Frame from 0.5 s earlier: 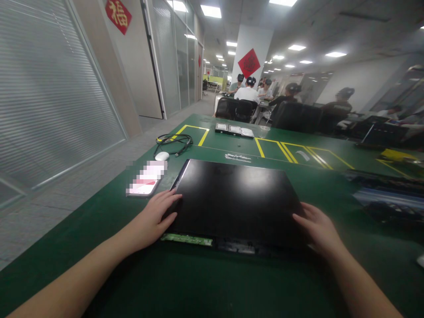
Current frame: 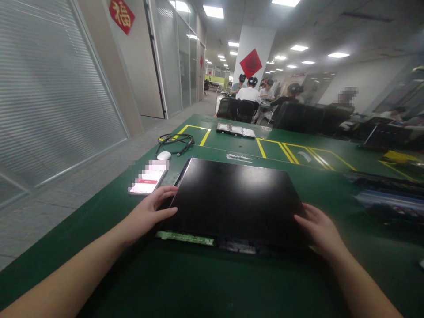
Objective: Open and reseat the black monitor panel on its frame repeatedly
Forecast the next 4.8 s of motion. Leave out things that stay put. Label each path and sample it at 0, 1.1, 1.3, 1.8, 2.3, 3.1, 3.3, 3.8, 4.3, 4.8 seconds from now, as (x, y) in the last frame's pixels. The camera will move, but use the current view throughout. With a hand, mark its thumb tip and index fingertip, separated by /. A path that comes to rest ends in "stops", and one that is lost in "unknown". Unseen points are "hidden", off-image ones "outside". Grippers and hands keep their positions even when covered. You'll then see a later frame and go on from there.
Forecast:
black monitor panel: (237, 199) (236, 200) (236, 201) (235, 201) (235, 201) (243, 198) (247, 197) (255, 179) (223, 182) (213, 184)
left hand: (179, 207)/(180, 190) (181, 208)/(178, 198) (182, 214)/(183, 202) (183, 218)/(185, 205) (183, 221)/(186, 207) (184, 221)/(187, 205) (183, 218)/(184, 199) (170, 188)/(172, 183) (143, 176)/(157, 167) (143, 185)/(146, 167)
right hand: (293, 213)/(298, 204) (290, 212)/(295, 204) (291, 212)/(295, 205) (291, 213)/(293, 203) (290, 212)/(293, 202) (315, 207)/(304, 193) (323, 210)/(312, 192) (338, 211)/(327, 190) (312, 217)/(296, 195) (310, 212)/(300, 200)

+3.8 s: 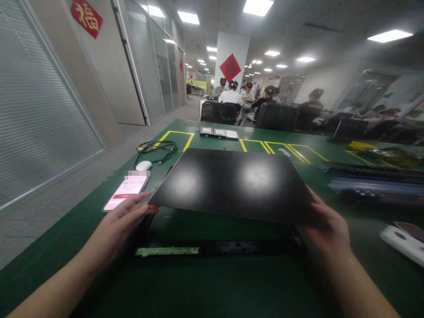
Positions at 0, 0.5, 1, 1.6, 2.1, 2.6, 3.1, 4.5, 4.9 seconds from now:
black monitor panel: (235, 180) (204, 187) (195, 191) (207, 195) (209, 196) (212, 199) stops
left hand: (148, 201)/(151, 195) (114, 192)/(132, 180) (114, 202)/(118, 181) (138, 204)/(144, 187) (143, 205)/(150, 187) (148, 205)/(152, 189) (152, 206)/(156, 192) stops
right hand: (310, 201)/(301, 183) (289, 210)/(275, 191) (288, 206)/(280, 195) (281, 207)/(280, 203) (286, 207)/(287, 205) (285, 208)/(287, 208) (282, 211)/(280, 212) stops

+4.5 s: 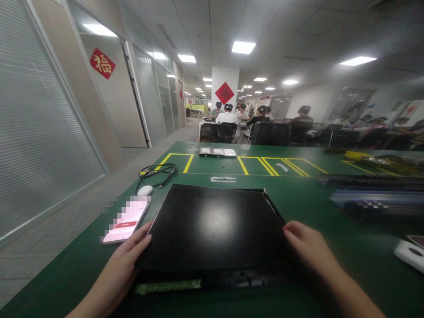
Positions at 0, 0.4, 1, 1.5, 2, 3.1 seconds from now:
left hand: (155, 234)/(157, 219) (156, 233)/(156, 220) (159, 234)/(157, 220) (159, 234)/(158, 220) (156, 237)/(157, 222) (159, 246)/(161, 231)

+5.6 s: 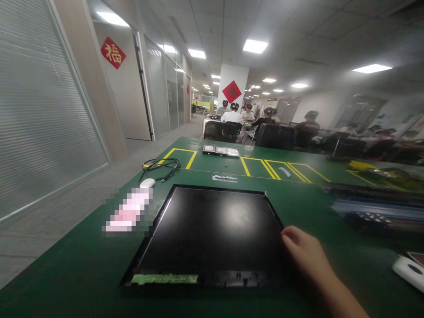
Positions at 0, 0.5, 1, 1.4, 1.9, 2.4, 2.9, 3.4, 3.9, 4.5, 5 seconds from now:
right hand: (284, 235)/(280, 238) (284, 235)/(281, 237) (285, 234)/(281, 237) (290, 233)/(286, 228) (285, 236)/(278, 228) (284, 236)/(278, 231) stops

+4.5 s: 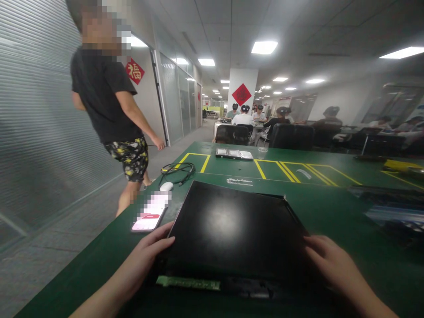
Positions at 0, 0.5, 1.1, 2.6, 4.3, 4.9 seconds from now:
black monitor panel: (234, 227) (232, 227) (232, 228) (249, 233) (347, 226) (335, 220)
left hand: (175, 234)/(179, 222) (176, 235)/(178, 219) (177, 238)/(181, 217) (167, 231)/(177, 218) (185, 294)/(203, 268) (187, 295)/(202, 274)
right hand: (307, 244)/(302, 240) (307, 245)/(301, 241) (307, 245)/(302, 235) (327, 245)/(330, 237) (353, 243)/(362, 241) (344, 242)/(346, 236)

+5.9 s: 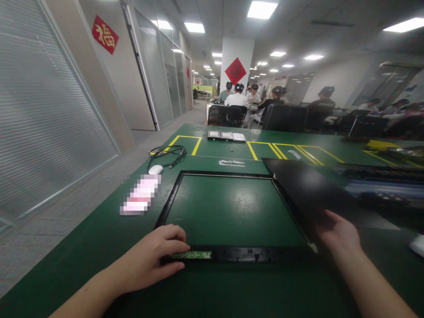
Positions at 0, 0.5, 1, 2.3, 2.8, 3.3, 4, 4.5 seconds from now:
black monitor panel: (315, 194) (315, 194) (315, 193) hidden (252, 199) (234, 209) (216, 200) (222, 204)
left hand: (180, 264)/(193, 255) (179, 263)/(198, 257) (180, 262)/(204, 257) (164, 215)/(175, 208) (137, 201)/(165, 200) (141, 213)/(156, 198) (151, 220)/(164, 195) (158, 222)/(168, 199)

